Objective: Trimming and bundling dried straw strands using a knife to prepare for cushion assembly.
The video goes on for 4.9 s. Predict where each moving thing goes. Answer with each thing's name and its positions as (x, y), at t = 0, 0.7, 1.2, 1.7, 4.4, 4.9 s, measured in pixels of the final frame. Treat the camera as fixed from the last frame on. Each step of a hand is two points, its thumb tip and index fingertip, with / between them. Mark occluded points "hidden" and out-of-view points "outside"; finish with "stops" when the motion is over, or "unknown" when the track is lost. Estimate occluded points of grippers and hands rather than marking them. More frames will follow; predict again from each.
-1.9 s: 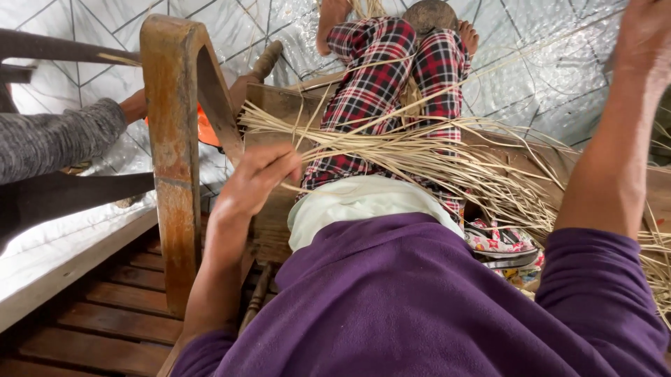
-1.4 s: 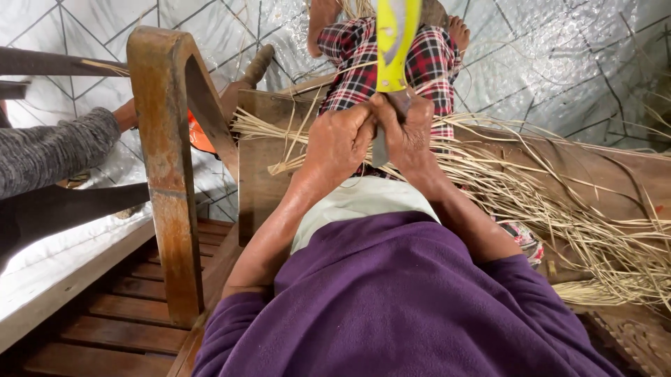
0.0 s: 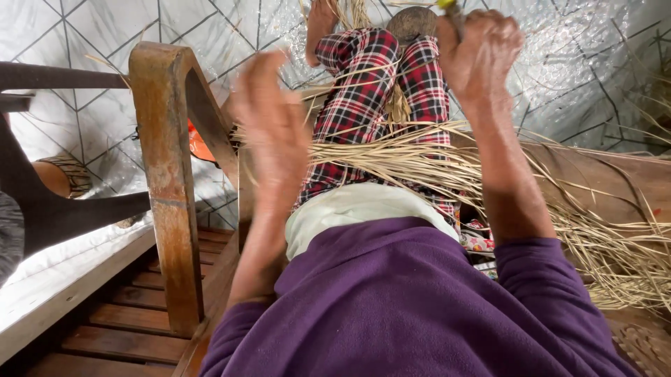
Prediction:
knife with yellow-green handle: (451, 10) (399, 60) (500, 8) hidden hidden hidden
single long dried straw strand: (362, 71) (402, 105) (421, 103) (417, 156) hidden (353, 120)
left hand: (292, 92)/(279, 55) (385, 118)/(376, 140) (359, 171)/(355, 196) (302, 232)/(299, 255) (293, 119)/(303, 93) (293, 170)/(287, 171)
right hand: (449, 12)/(463, 45) (392, 68)/(416, 69) outside unknown

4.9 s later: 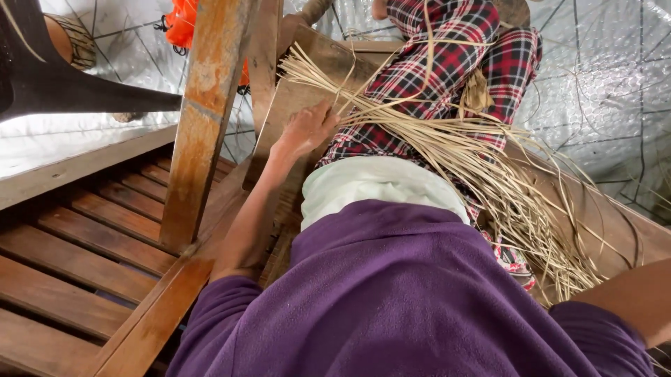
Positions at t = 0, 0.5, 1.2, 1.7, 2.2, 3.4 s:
knife with yellow-green handle: hidden (635, 178) (487, 69) (525, 62) (470, 70) (497, 53)
single long dried straw strand: (419, 89) (442, 64) (462, 73) (514, 77) (501, 65) (483, 75)
left hand: (337, 119)/(328, 118) (376, 94)/(352, 107) (448, 118)/(436, 105) (487, 108)/(475, 116) (450, 106)/(446, 66) (473, 89)/(475, 74)

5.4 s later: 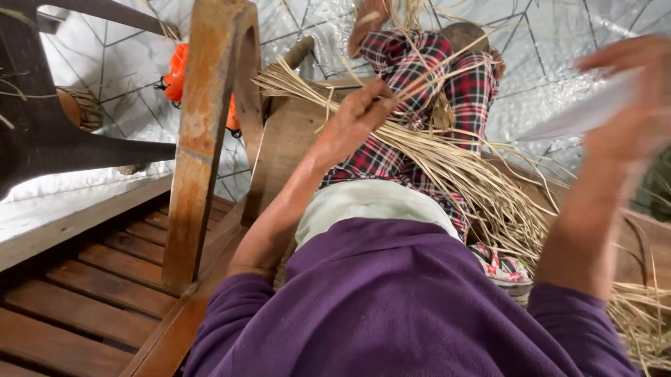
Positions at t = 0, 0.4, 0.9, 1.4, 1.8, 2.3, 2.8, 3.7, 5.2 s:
knife with yellow-green handle: (598, 107) (459, 56) (433, 56) (452, 36) outside (610, 20) (590, 49) (430, 79) (522, 86)
single long dried straw strand: (440, 78) (427, 91) (396, 73) (420, 59) (495, 79) (561, 98) (456, 75) (432, 95) (462, 124)
left hand: (392, 102)/(391, 113) (406, 104)/(408, 104) (416, 93)/(415, 91) (424, 88)/(422, 83) (399, 122)/(386, 137) (349, 128)/(336, 141) (407, 104)/(397, 114) (428, 111)/(430, 115) (433, 121)/(437, 103)
right hand: (644, 54)/(595, 70) (434, 72)/(432, 87) (418, 67)/(439, 73) (429, 55)/(472, 38) (606, 1)/(649, 1) unknown

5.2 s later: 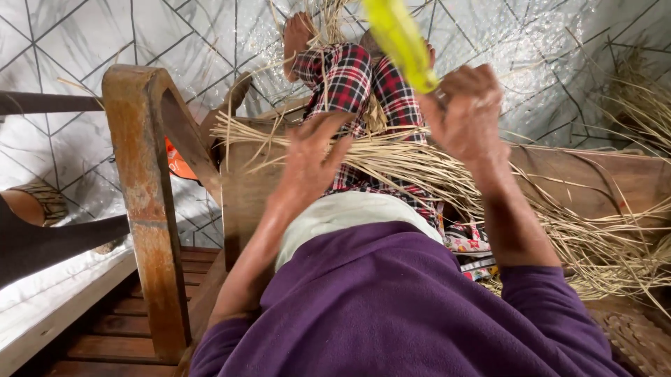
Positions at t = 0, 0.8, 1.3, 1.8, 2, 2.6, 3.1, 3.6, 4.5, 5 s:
knife with yellow-green handle: (423, 80) (392, 63) (538, 36) (537, 46) (442, 77) (453, 86) (535, 46) (570, 8) (432, 93) (433, 94)
single long dried straw strand: (383, 128) (378, 109) (407, 102) (327, 119) (359, 99) (407, 109) (422, 118) (435, 88) (380, 83) (341, 76)
left hand: (349, 135)/(351, 116) (350, 144)/(349, 163) (312, 185)/(309, 203) (312, 148)/(325, 158) (340, 131)/(353, 140) (378, 143)/(375, 152) (369, 171)/(361, 182) (351, 165)/(357, 174) (378, 120)/(385, 108) (312, 67)/(328, 57)
right hand: (419, 90)/(440, 96) (378, 81)/(407, 93) outside outside (406, 95)/(403, 103) (408, 107)/(402, 110) (483, 54)/(480, 58) (545, 8)/(518, 14) (398, 124)/(399, 125) (392, 121)/(397, 127)

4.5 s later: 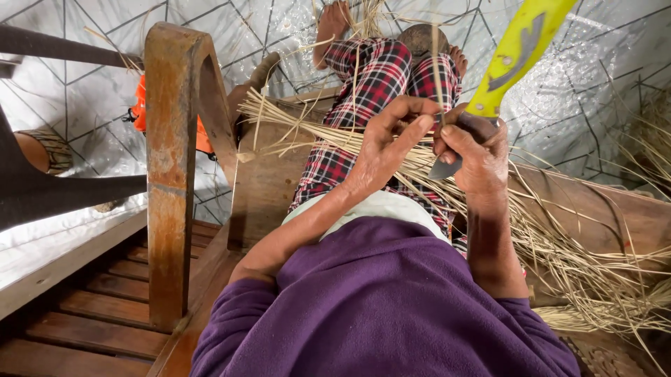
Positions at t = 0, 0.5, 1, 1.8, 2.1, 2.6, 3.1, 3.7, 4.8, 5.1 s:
knife with yellow-green handle: (486, 103) (493, 104) (484, 104) (475, 122) (470, 130) (467, 141) (460, 148) (459, 158) (467, 191) (490, 153)
single long dried straw strand: (437, 84) (403, 70) (416, 80) (414, 70) (414, 64) (415, 63) (408, 57) (409, 59) (408, 55) (446, 43)
left hand: (432, 121)/(440, 110) (379, 56)/(397, 49) (433, 111)/(435, 103) (418, 89)/(418, 94) (414, 71)/(416, 77) (413, 39)/(406, 62) (408, 13)/(404, 32) outside/(400, 0) unknown
right hand: (445, 129)/(444, 130) (443, 125)/(447, 131) (433, 121)/(436, 125) (426, 128)/(429, 136) (419, 134)/(422, 142) (421, 144)/(423, 154) (418, 154)/(416, 166) (418, 167)/(421, 173) (425, 195)/(426, 201) (443, 159)/(451, 166)

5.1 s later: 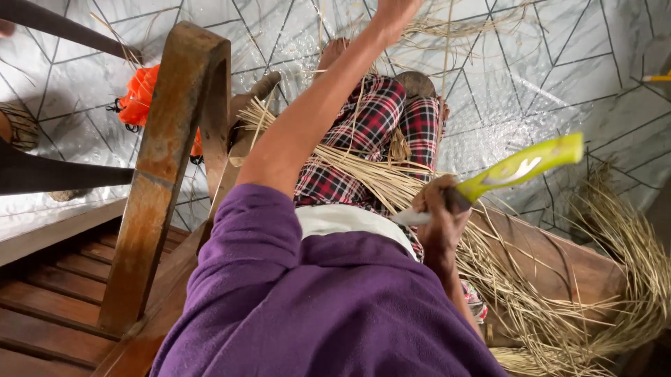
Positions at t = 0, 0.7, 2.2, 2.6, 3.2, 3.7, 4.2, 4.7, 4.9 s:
knife with yellow-green handle: (472, 188) (603, 162) (438, 98) (524, 77) (456, 96) (457, 104) (537, 92) (606, 111) (604, 104)
single long dried straw strand: (443, 89) (491, 150) (406, 146) (398, 152) (439, 132) (425, 142) (435, 144) (431, 143) (419, 134)
right hand: (430, 188)/(436, 196) (556, 144)/(571, 147) (427, 97)/(430, 117) (512, 75)/(515, 94) (448, 96)/(455, 121) (443, 108)/(466, 112) (517, 94)/(526, 116) (585, 107)/(598, 114) (582, 98)/(584, 105)

